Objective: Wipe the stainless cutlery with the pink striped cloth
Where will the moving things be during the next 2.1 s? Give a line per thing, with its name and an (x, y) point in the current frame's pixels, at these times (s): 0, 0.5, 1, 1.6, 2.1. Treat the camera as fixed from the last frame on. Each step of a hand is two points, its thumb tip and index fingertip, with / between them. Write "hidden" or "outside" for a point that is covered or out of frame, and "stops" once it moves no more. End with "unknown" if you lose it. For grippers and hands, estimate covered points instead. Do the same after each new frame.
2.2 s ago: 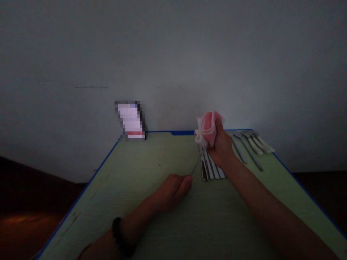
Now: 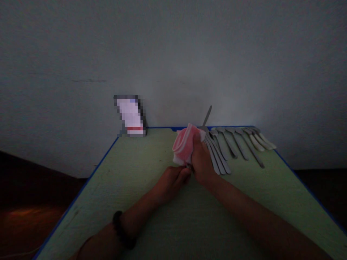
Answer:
pink and white striped cloth: (186, 144) (183, 146) (184, 147) (187, 144) (196, 137)
left hand: (189, 169)/(183, 184) (188, 166)/(191, 173) (189, 165)/(186, 178) (190, 166)/(185, 178) (192, 177)/(186, 188)
right hand: (197, 134)/(185, 138) (196, 136)/(185, 137) (196, 137)/(185, 138) (199, 133)/(186, 140) (207, 128)/(194, 132)

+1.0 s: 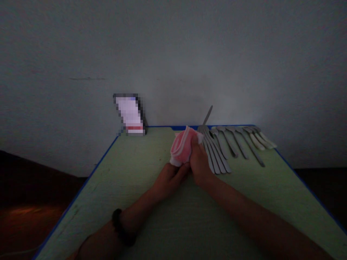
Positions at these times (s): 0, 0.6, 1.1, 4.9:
pink and white striped cloth: (184, 146) (187, 143) (196, 136) (208, 136)
stainless table knife: (194, 144) (196, 143) (198, 150) (200, 151)
left hand: (189, 164)/(186, 177) (190, 165)/(185, 177) (192, 176)/(186, 187) (188, 164)/(182, 184)
right hand: (196, 136)/(185, 137) (199, 132)/(186, 139) (207, 127)/(194, 131) (227, 122)/(210, 133)

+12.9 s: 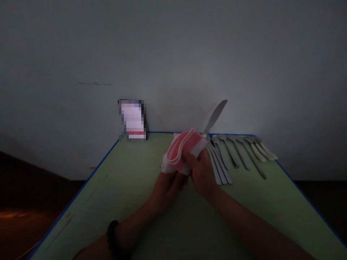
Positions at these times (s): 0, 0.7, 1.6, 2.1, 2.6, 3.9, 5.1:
pink and white striped cloth: (182, 152) (182, 156) (211, 135) (192, 147) (201, 139) (185, 149) (194, 137)
stainless table knife: (201, 139) (201, 143) (208, 167) (191, 166) (193, 168) (186, 170) (189, 165)
left hand: (184, 172)/(185, 184) (188, 171)/(186, 175) (198, 214)/(181, 229) (189, 171)/(188, 182) (192, 173)/(189, 186) (186, 166)/(186, 177) (188, 168)/(190, 180)
right hand: (186, 151)/(186, 143) (188, 153)/(186, 169) (221, 127)/(213, 140) (199, 144)/(196, 161) (208, 134)/(205, 153) (186, 147)/(183, 147) (209, 134)/(209, 134)

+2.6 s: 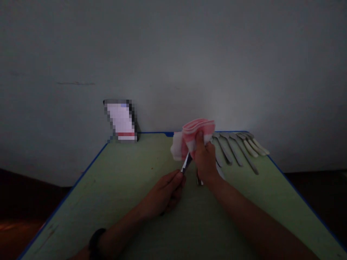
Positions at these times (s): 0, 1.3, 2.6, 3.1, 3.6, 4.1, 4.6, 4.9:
pink and white striped cloth: (191, 138) (175, 148) (184, 136) (177, 144) (172, 150) (177, 153) (170, 151) (173, 151)
stainless table knife: (184, 168) (178, 170) (180, 165) (178, 168) (177, 168) (180, 169) (175, 161) (180, 165)
left hand: (183, 173)/(181, 186) (177, 166)/(178, 178) (179, 168)/(182, 180) (179, 167)/(181, 179) (177, 166)/(179, 180) (177, 164)/(181, 186) (175, 163)/(173, 170) (178, 165)/(178, 171)
right hand: (199, 132)/(196, 152) (176, 147)/(174, 147) (200, 133)/(199, 132) (188, 137)/(188, 137) (183, 141)/(182, 141) (195, 138)/(192, 139) (180, 144)/(173, 149) (180, 146)/(174, 154)

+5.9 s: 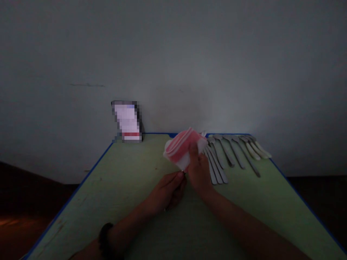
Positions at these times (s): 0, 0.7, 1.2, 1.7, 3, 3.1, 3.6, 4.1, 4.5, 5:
pink and white striped cloth: (183, 148) (203, 129) (171, 169) (166, 180) stops
stainless table knife: (184, 172) (188, 167) (155, 136) (182, 156) (193, 162) (194, 163) (195, 161) stops
left hand: (184, 173)/(180, 189) (184, 173)/(180, 190) (155, 143)/(161, 151) (187, 150)/(188, 153) (193, 153)/(192, 144) (192, 154)/(193, 144) (195, 155)/(193, 144) stops
right hand: (190, 145)/(188, 165) (216, 124)/(209, 143) (174, 158)/(173, 161) (205, 179)/(202, 162) (205, 187)/(200, 170) (205, 187)/(200, 169) (204, 182)/(199, 170) (202, 183)/(198, 169) (202, 183)/(199, 170) (201, 183)/(197, 168)

